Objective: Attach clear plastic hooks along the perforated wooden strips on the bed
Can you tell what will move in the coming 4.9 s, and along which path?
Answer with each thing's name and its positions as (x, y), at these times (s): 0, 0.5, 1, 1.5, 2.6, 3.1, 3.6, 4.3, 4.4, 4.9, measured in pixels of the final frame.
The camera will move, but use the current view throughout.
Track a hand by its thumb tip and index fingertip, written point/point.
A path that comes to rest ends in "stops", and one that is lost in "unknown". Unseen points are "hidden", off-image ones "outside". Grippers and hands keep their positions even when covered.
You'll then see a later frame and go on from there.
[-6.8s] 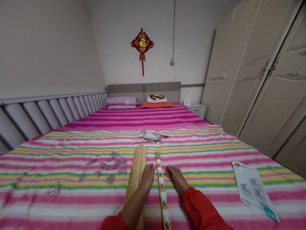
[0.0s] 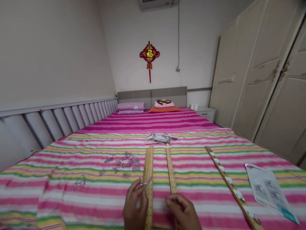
clear plastic hook: (146, 183) (165, 195) (173, 203) (179, 205) (179, 219) stops
left hand: (143, 193)/(145, 187) (158, 205)/(162, 199) (166, 211)/(171, 206) (180, 227)/(184, 219) (175, 214)/(174, 215) (173, 214)/(173, 216) (175, 216)/(173, 218) (123, 182)/(130, 176) (125, 179)/(130, 177) (124, 173)/(125, 173)
right hand: (168, 199)/(168, 202) (172, 193)/(172, 201) (178, 205)/(178, 213) (183, 207)/(184, 214) (183, 211)/(187, 217) (180, 207)/(185, 215) (178, 207)/(186, 217) (180, 194)/(187, 205) stops

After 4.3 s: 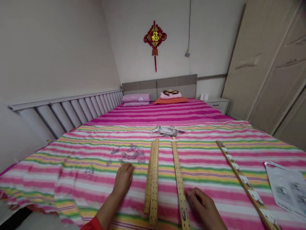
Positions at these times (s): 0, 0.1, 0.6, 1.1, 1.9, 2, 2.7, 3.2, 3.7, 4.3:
clear plastic hook: hidden hidden hidden (150, 172) (182, 187) (182, 187) (187, 197) (190, 200) (185, 195) (188, 192)
left hand: (129, 173)/(135, 168) (130, 171)/(135, 169) (129, 165)/(131, 165) (148, 170)/(148, 169) (180, 182)/(178, 185) (181, 183)/(178, 186) (185, 194)/(188, 196) (188, 201)/(189, 201) (186, 191)/(181, 192) (188, 198)/(185, 201)
right hand: (187, 191)/(194, 202) (187, 191)/(194, 202) (186, 191)/(194, 202) (180, 183)/(181, 193) (192, 186)/(187, 187) (191, 186)/(186, 185) (188, 193)/(185, 183) (188, 192)/(186, 191) (188, 187)/(185, 187) (190, 184)/(193, 191)

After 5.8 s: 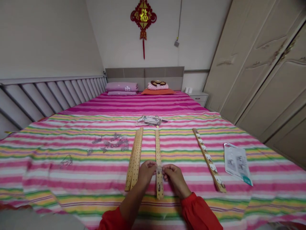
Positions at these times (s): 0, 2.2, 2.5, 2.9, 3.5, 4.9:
clear plastic hook: (104, 150) (100, 151) (116, 152) (155, 163) (163, 174) (160, 157)
left hand: (159, 165)/(156, 164) (102, 151)/(101, 156) (117, 157)/(115, 157) (153, 168)/(150, 170) (157, 170)/(157, 175) (158, 156)/(156, 158)
right hand: (163, 168)/(164, 169) (163, 166)/(164, 170) (165, 165)/(165, 169) (165, 163)/(160, 164) (167, 171)/(163, 167) (164, 159)/(163, 162)

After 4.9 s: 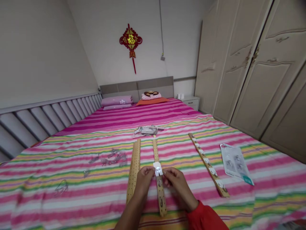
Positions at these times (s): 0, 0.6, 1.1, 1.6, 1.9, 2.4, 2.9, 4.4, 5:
clear plastic hook: (87, 173) (87, 173) (87, 173) (87, 173) (87, 173) (84, 172) hidden (156, 180) (159, 169)
left hand: (156, 168)/(155, 169) (156, 165)/(156, 166) (155, 166)/(155, 168) (156, 167)/(155, 169) (138, 165)/(138, 165) (85, 171)/(83, 177) unknown
right hand: (163, 170)/(162, 173) (161, 167)/(162, 170) (160, 167)/(163, 171) (159, 168)/(162, 171) (162, 168)/(163, 171) (160, 169)/(162, 173) (161, 169)/(162, 172) (158, 183)/(157, 182) (162, 166)/(163, 171)

